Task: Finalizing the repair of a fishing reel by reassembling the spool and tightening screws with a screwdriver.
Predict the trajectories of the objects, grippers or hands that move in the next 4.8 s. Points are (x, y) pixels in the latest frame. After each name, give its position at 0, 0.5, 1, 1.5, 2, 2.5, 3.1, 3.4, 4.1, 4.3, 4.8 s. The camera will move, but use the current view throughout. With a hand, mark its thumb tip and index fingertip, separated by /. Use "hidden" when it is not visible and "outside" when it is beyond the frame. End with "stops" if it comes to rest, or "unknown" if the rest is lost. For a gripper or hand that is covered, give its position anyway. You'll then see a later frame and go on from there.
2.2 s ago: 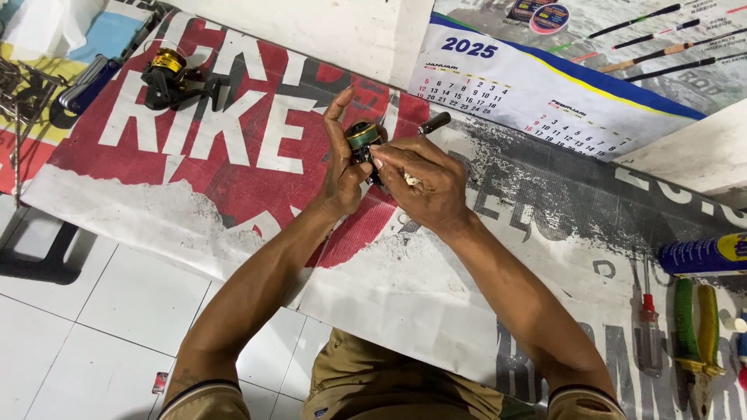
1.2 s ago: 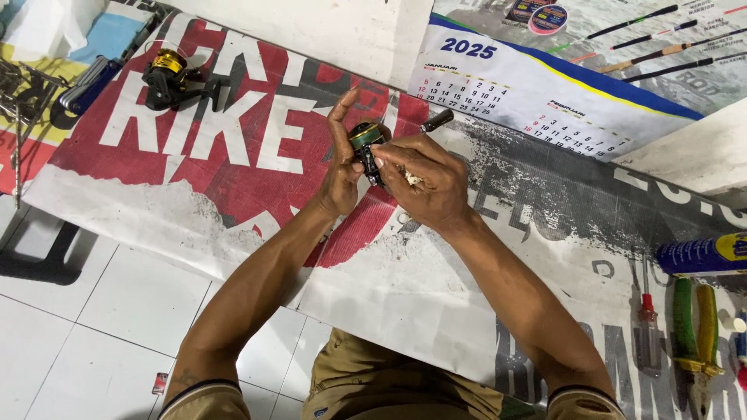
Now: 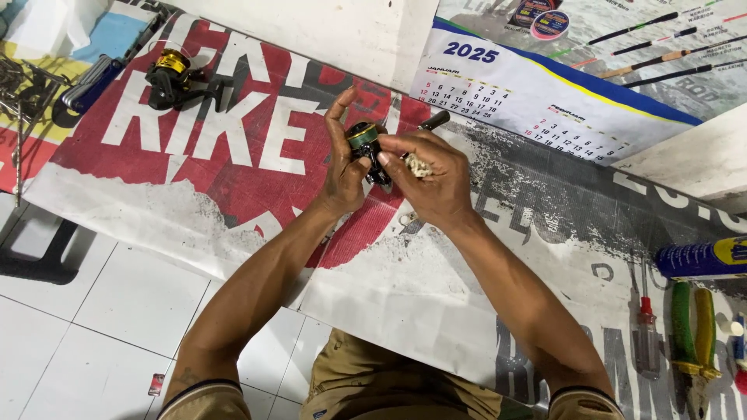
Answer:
crumpled white cloth wad: (418, 166) (483, 112) (441, 148) (424, 160) (423, 161) (423, 160) (422, 163) (420, 166) (427, 157) hidden hidden
left hand: (360, 160)/(344, 89) (369, 151)/(350, 93) (373, 160)/(352, 94) (379, 166)/(359, 95) (384, 171)/(363, 103) (381, 167)/(361, 96) (385, 167)/(363, 96) (386, 167)/(364, 97) (372, 156)/(352, 90) (369, 152)/(345, 90) (358, 143)/(337, 97)
right hand: (385, 157)/(380, 139) (493, 106)/(483, 69) (413, 146)/(403, 126) (392, 159)/(385, 148) (391, 158)/(384, 148) (391, 159)/(384, 148) (395, 158)/(387, 149) (397, 160)/(391, 151) (400, 154)/(387, 138) (435, 141)/(410, 124) (444, 144)/(410, 131)

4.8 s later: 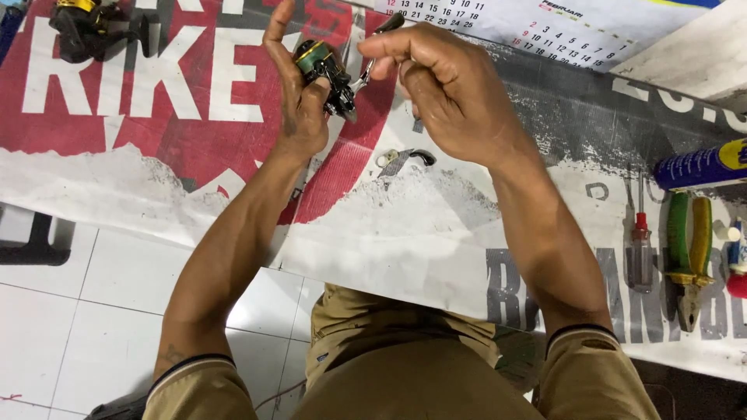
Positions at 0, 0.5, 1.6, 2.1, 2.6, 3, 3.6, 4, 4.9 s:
black spinning reel with green line: (324, 72) (332, 78) (349, 90) stops
crumpled white cloth wad: hidden hidden hidden (432, 96) (421, 124) (420, 123) (424, 128) (424, 129) (435, 107)
small curved black reel part: (421, 155) (421, 155) (427, 154) (396, 90) stops
left hand: (315, 74)/(277, 15) (322, 75)/(297, 17) (345, 98)/(319, 22) (348, 100)/(317, 27) (353, 106)/(327, 30) (352, 105)/(329, 31) (354, 103)/(330, 29) (353, 104)/(330, 33) (359, 114)/(334, 35)
right hand: (410, 60)/(366, 48) (417, 145)/(403, 130) (429, 158)/(426, 153) (395, 98)/(389, 89) (398, 95)/(391, 91) (399, 94)/(384, 84) (397, 95)/(384, 88) (394, 94)/(383, 90) (394, 97)/(390, 83)

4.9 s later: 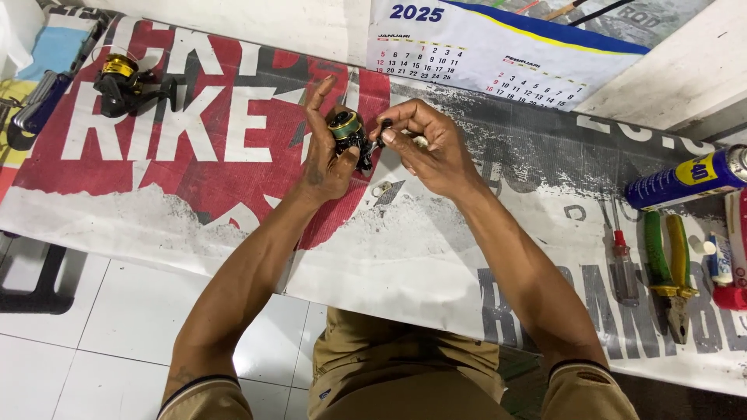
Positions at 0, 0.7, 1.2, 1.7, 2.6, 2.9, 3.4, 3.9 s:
small curved black reel part: (384, 129) (376, 129) (378, 124) (374, 127) stops
right hand: (383, 133)/(380, 123) (376, 136)/(369, 116) (384, 129)/(376, 111) (380, 136)/(373, 104) (380, 139)/(368, 118) (379, 142)/(368, 123) (375, 142)/(374, 131) (375, 142)/(370, 106)

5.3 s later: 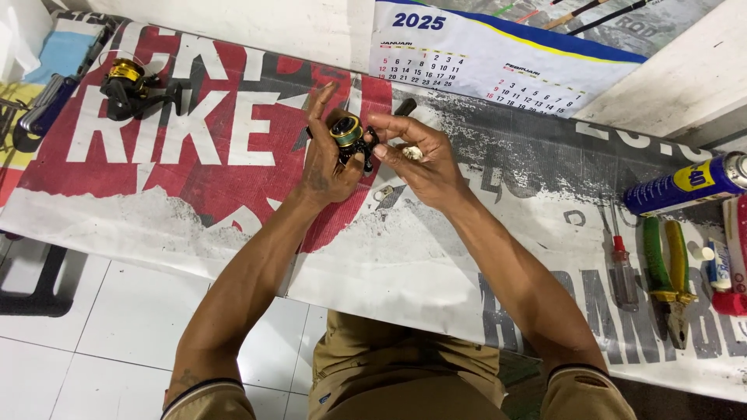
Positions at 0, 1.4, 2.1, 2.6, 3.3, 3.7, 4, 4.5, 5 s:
crumpled white cloth wad: (412, 153) (409, 160) (405, 163) (401, 166) hidden hidden hidden hidden hidden
right hand: (375, 146)/(373, 116) (391, 138)/(378, 119) (390, 143)/(375, 118) (384, 144)/(374, 118) (377, 144)/(374, 119) (374, 147)/(375, 131) (372, 148)/(372, 123) (380, 143)/(376, 116) (379, 144)/(378, 118)

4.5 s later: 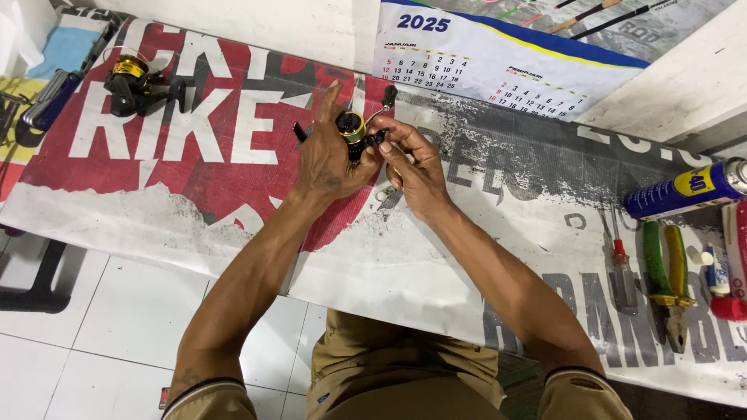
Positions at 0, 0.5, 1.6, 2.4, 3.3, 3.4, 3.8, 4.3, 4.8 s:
right hand: (384, 144)/(381, 117) (384, 145)/(382, 119) (379, 146)/(386, 122) (382, 148)/(375, 125) (385, 148)/(368, 128) (384, 148)/(366, 126) (383, 146)/(369, 127) (381, 145)/(379, 119) (385, 143)/(384, 118)

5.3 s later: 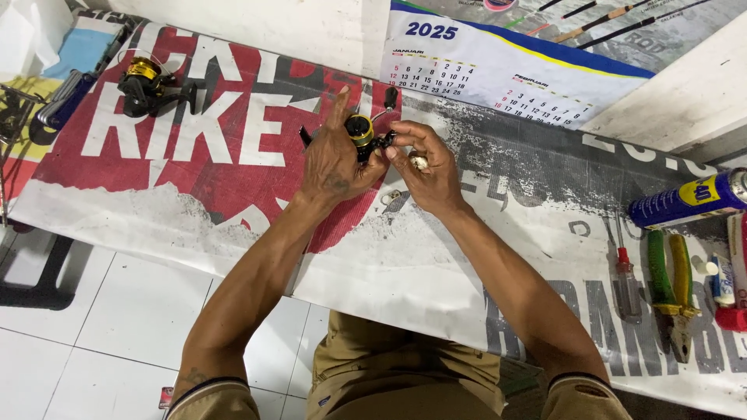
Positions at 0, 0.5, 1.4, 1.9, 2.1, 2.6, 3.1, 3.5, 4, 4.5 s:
black spinning reel with green line: (361, 134) (362, 135) (365, 136) (367, 137) (368, 137) (369, 139) (371, 140) (375, 143) (375, 148) (378, 150)
small curved black reel part: (385, 140) (384, 142) (386, 142) (390, 143) (390, 144) (391, 144) (390, 145) (391, 147) stops
left hand: (378, 154)/(348, 92) (380, 153)/(350, 93) (383, 152)/(353, 97) (384, 158)/(355, 102) (393, 155)/(360, 112) (393, 160)/(361, 123) (384, 157)/(359, 89) (386, 159)/(361, 90) (383, 163)/(365, 94) (386, 166)/(370, 97)
right hand: (391, 146)/(395, 123) (388, 149)/(388, 125) (386, 150)/(391, 122) (389, 151)/(392, 121) (390, 153)/(392, 123) (391, 154)/(394, 126) (390, 155)/(394, 124) (391, 159)/(391, 128) (392, 164)/(390, 133) (395, 164)/(390, 135)

